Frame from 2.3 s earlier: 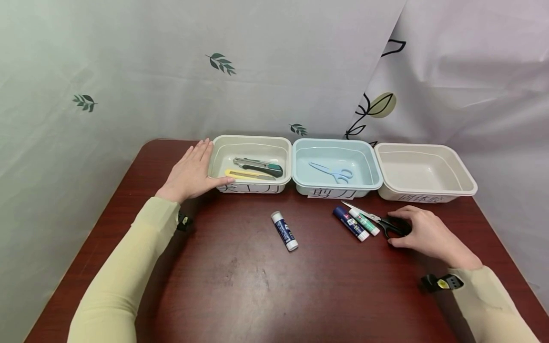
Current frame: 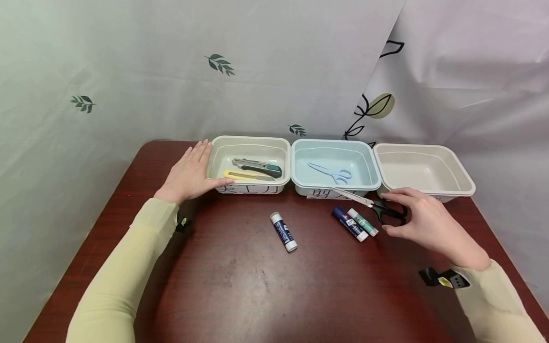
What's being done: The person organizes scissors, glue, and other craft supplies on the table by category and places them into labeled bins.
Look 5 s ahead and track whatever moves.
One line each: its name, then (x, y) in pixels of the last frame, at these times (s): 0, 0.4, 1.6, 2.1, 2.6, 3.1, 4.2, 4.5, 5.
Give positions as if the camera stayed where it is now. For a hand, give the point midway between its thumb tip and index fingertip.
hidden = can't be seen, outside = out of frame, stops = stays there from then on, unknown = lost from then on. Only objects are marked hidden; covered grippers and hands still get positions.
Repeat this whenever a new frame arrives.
black-handled scissors: (374, 205) (371, 197) (375, 167) (373, 160) (361, 151) (349, 153) (335, 165) (331, 169) (330, 167)
right hand: (384, 213) (382, 205) (388, 175) (384, 167) (371, 159) (358, 159) (343, 169) (340, 171) (340, 166)

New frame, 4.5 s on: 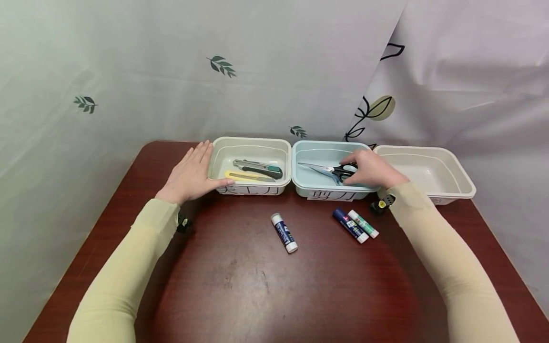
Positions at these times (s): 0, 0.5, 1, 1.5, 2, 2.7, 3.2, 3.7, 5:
right hand: (341, 172) (341, 167) (343, 160) (345, 158) (336, 163) (317, 175) (301, 190) (285, 213) (278, 231)

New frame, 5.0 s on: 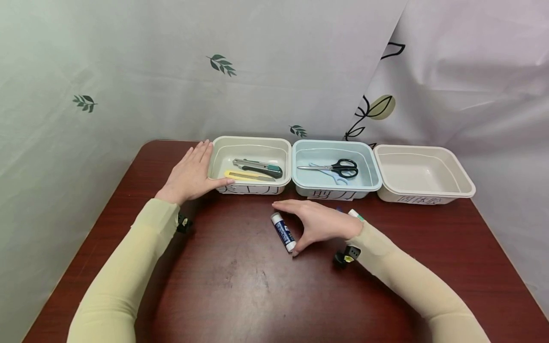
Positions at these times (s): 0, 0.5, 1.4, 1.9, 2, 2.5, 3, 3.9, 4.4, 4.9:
blue glue stick with white cap: (284, 232) (284, 233) (284, 233) (286, 229) (287, 228) (298, 224) (307, 216) (345, 184) (367, 172) (393, 166)
right hand: (278, 231) (277, 234) (276, 235) (279, 230) (280, 230) (291, 224) (301, 216) (340, 185) (362, 171) (389, 166)

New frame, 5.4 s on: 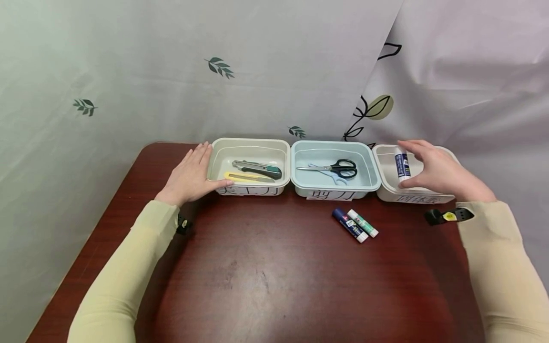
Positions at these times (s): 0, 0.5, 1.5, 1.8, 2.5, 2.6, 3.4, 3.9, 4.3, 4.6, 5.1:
blue glue stick with white cap: (402, 166) (398, 178) stops
right hand: (398, 164) (404, 162) (405, 153) (398, 153) (380, 162) (377, 164) (362, 185) (359, 204) (361, 212) (361, 215) (360, 218)

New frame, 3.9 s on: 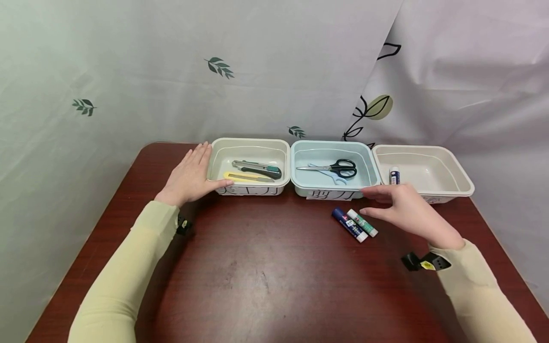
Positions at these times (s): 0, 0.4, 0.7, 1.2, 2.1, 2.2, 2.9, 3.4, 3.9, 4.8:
green and white glue stick: (362, 223) (362, 223) (362, 223) (362, 223) (364, 221) (365, 221) (366, 215) (384, 193) (408, 166) (429, 164)
right hand: (359, 204) (361, 212) (361, 214) (360, 218) (359, 220) (359, 220) (362, 215) (379, 190) (407, 165) (428, 160)

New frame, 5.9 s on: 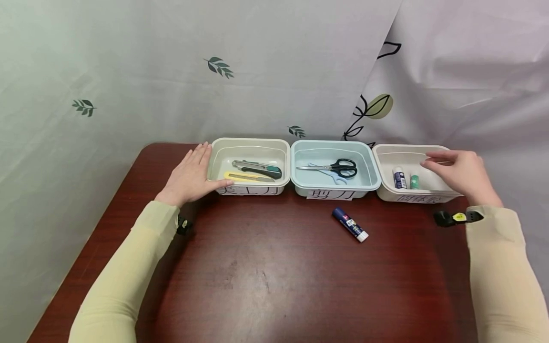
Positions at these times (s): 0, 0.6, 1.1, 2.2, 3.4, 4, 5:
right hand: (424, 158) (409, 154) (389, 158) (355, 180) (340, 217) stops

